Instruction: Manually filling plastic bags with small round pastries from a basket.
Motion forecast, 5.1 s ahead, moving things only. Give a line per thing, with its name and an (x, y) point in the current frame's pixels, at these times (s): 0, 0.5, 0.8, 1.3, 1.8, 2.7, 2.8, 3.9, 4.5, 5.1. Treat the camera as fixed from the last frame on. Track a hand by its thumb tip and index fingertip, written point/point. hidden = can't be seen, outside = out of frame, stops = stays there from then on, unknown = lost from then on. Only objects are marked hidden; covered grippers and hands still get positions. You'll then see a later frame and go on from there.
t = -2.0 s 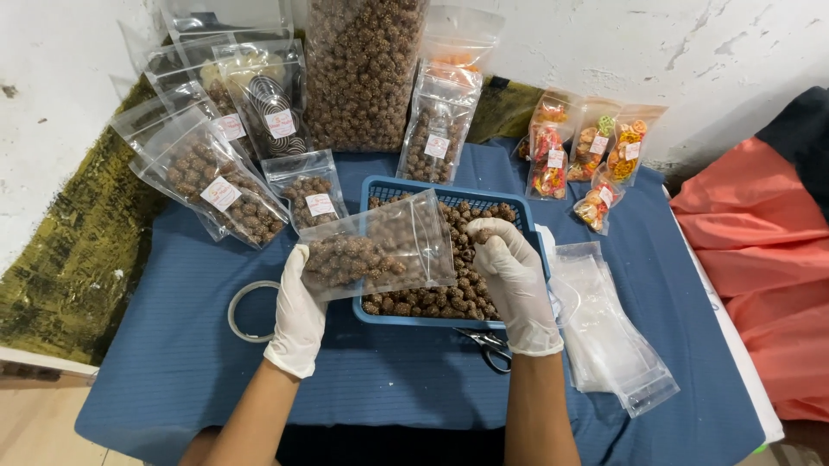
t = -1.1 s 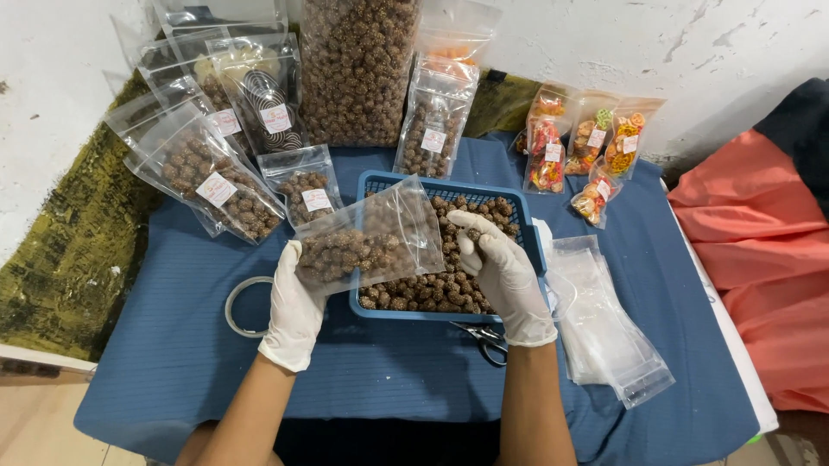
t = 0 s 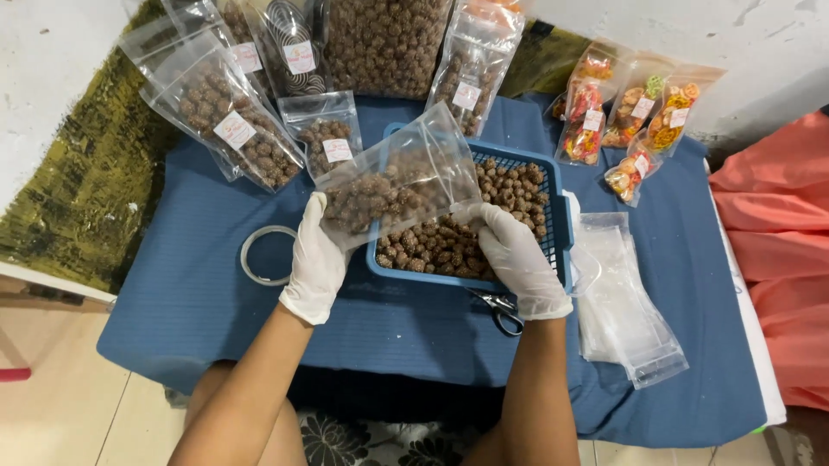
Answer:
clear zip bag partly filled with brown pastries: (395, 181) (398, 184) (403, 182) (406, 181) (408, 187) (411, 190) (411, 190) (407, 200) (399, 197) (399, 198)
handful of small round brown pastries: hidden hidden hidden hidden hidden hidden hidden (474, 191) (483, 195) (493, 191)
right hand: (483, 232)/(454, 211) (418, 241)/(419, 214) (414, 253)/(424, 222) (415, 242)/(411, 222) (436, 190)/(435, 188) (436, 213)/(439, 197) (431, 223)/(435, 208) (491, 189)/(479, 169) (481, 199)/(480, 172) (504, 181)/(488, 176)

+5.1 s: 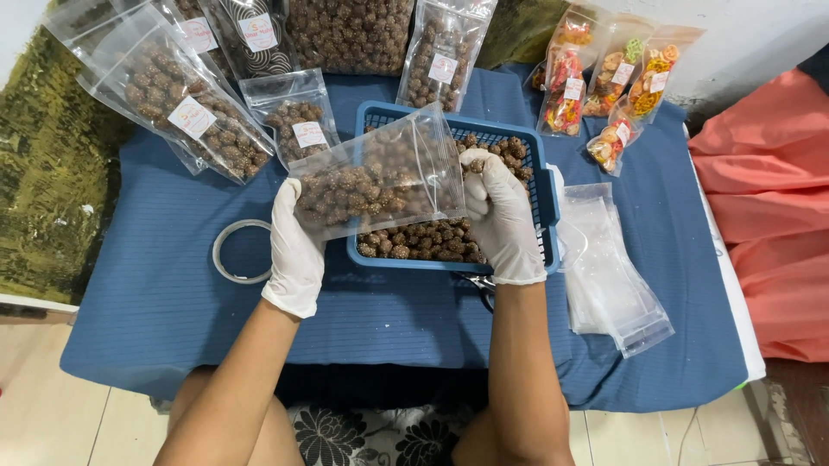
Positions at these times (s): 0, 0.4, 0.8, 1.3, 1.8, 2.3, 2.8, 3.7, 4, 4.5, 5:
handful of small round brown pastries: (474, 166) (471, 175) (466, 167) (486, 165) (478, 161) (480, 161) (474, 174) (460, 180) (475, 169) (485, 168) (500, 159)
left hand: (294, 178)/(308, 170) (288, 190)/(298, 182) (289, 172)/(307, 169) (290, 169)/(308, 168) (291, 181)/(306, 173) (291, 177)/(309, 172) (289, 192)/(298, 185) (288, 179)/(305, 171) (292, 177)/(308, 170) (293, 177)/(313, 171) (294, 178)/(315, 169)
right hand: (486, 154)/(469, 149) (460, 170)/(456, 152) (471, 163)/(468, 144) (498, 156)/(481, 136) (484, 159)/(464, 135) (478, 162)/(473, 136) (453, 173)/(464, 149) (449, 174)/(446, 163) (468, 167)/(468, 142) (471, 169)/(472, 142) (497, 163)/(491, 142)

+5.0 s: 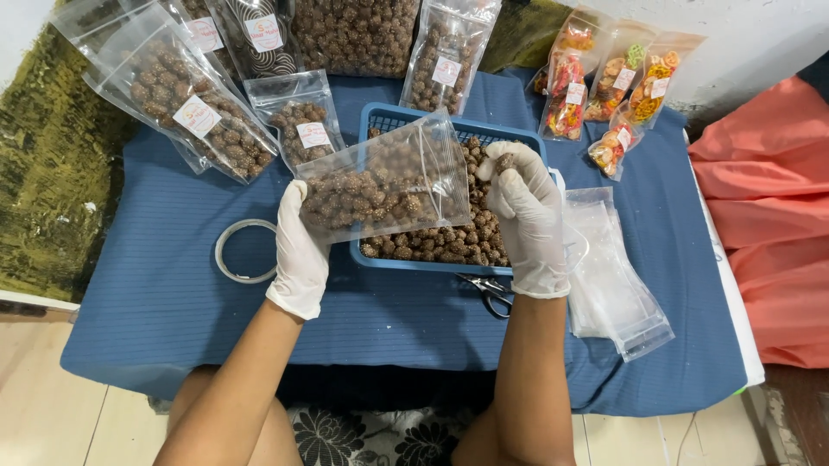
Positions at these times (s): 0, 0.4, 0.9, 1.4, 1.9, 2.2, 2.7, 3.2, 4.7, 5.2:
handful of small round brown pastries: (505, 162) (473, 179) hidden hidden hidden hidden hidden hidden hidden hidden
handful of small round brown pastries: hidden hidden hidden hidden hidden hidden hidden (472, 183) (466, 163) (475, 166)
right hand: (501, 165)/(496, 145) (463, 186)/(472, 150) (411, 205)/(421, 195) (377, 230)/(403, 210) (391, 237)/(399, 222) (380, 233)/(390, 223) (417, 192)/(415, 171) (475, 155)/(473, 135) (480, 160)/(468, 133) (477, 165)/(471, 146)

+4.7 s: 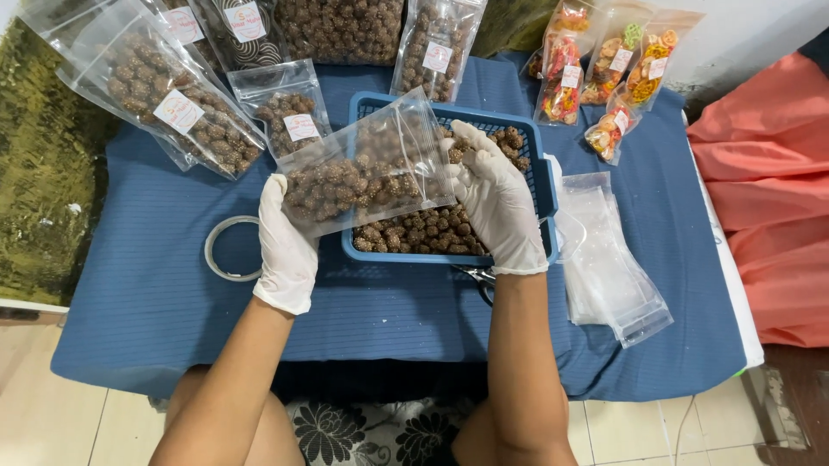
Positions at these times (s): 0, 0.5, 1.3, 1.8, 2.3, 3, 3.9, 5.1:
clear zip bag partly filled with brown pastries: (367, 170) (367, 169) (368, 172) (364, 167) (349, 145) (365, 157) (374, 197) (369, 212)
handful of small round brown pastries: (459, 151) (468, 154) (475, 152) (473, 157) (452, 163) (480, 151) hidden hidden
left hand: (281, 171)/(296, 164) (282, 169)/(297, 161) (285, 168)/(295, 165) (281, 160)/(296, 165) (283, 156)/(281, 174) (276, 160)/(290, 170) (352, 198)/(315, 143) (391, 264)/(356, 158)
right hand: (472, 148)/(460, 120) (470, 153)/(464, 133) (468, 153)/(482, 131) (474, 151)/(481, 146) (455, 160)/(443, 143) (487, 148)/(477, 126) (418, 217)/(425, 175) (369, 239)/(373, 191)

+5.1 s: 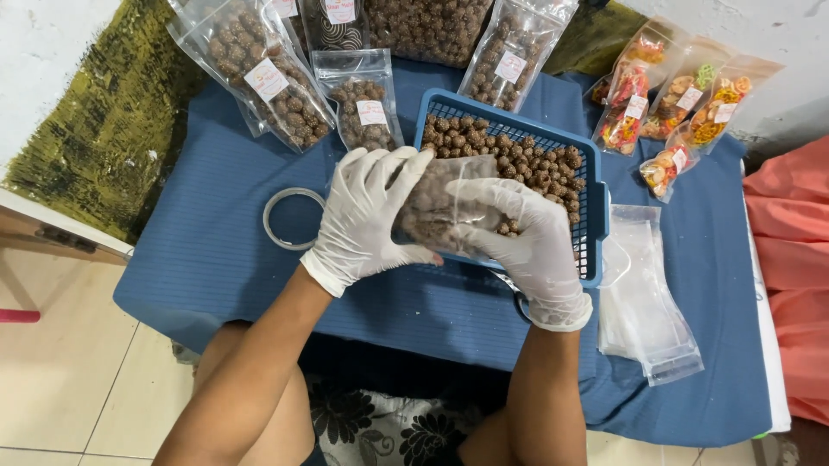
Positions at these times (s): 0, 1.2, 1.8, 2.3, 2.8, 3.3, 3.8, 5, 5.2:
clear zip bag partly filled with brown pastries: (438, 203) (433, 197) (450, 179) (442, 158) (446, 166) (446, 167) (443, 168) (439, 169) (435, 165)
left hand: (442, 258)/(434, 151) (433, 240)/(418, 140) (369, 153)/(365, 139) (365, 159)/(381, 150) (362, 164)/(369, 149) (355, 165)/(361, 148) (353, 166)/(357, 152) (345, 167)/(351, 159) (353, 157)/(360, 148)
right hand: (438, 228)/(451, 183) (447, 233)/(458, 175) (500, 210)/(524, 155) (537, 180)/(525, 166) (436, 224)/(442, 203) (428, 220)/(433, 199) (447, 212)/(459, 187) (436, 223)/(436, 202) (455, 196)/(458, 179)

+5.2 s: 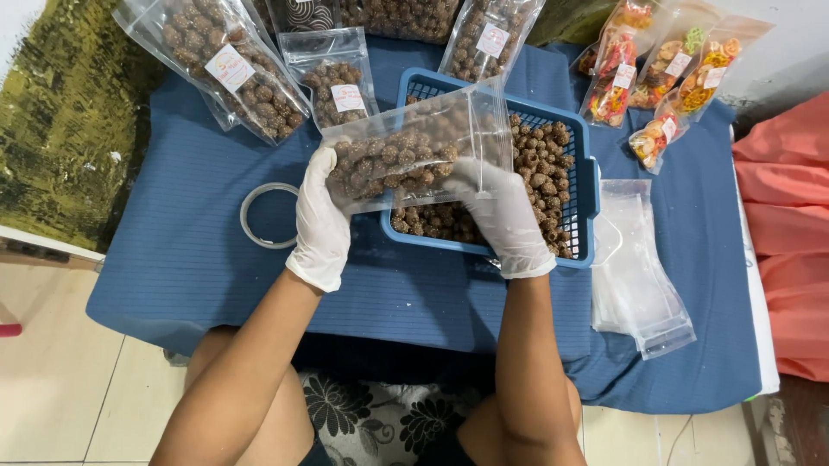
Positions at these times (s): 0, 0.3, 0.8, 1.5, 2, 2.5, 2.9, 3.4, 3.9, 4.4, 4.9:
clear zip bag partly filled with brown pastries: (417, 150) (408, 148) (410, 153) (416, 163) (409, 152) (410, 155) (411, 153) (412, 155) (411, 154) (417, 169) (417, 135)
handful of small round brown pastries: hidden (511, 151) (525, 147) (556, 163) (525, 171) (548, 161) (565, 162) (536, 164) (575, 160) (548, 181) (563, 169)
left hand: (329, 147)/(336, 136) (325, 151)/(330, 143) (328, 150)/(332, 145) (332, 145)/(336, 139) (326, 152)/(331, 150) (329, 148)/(333, 150) (330, 151)/(331, 153) (334, 144)/(336, 145) (330, 152)/(333, 153) (334, 143)/(344, 131) (382, 191)/(338, 159)
right hand: (439, 183)/(441, 165) (514, 143)/(501, 132) (532, 149)/(517, 130) (528, 153)/(546, 113) (488, 176)/(496, 155) (544, 164)/(534, 140) (566, 160)/(563, 137) (519, 175)/(540, 140) (558, 162)/(579, 133) (497, 172)/(517, 138) (534, 147)/(532, 131)

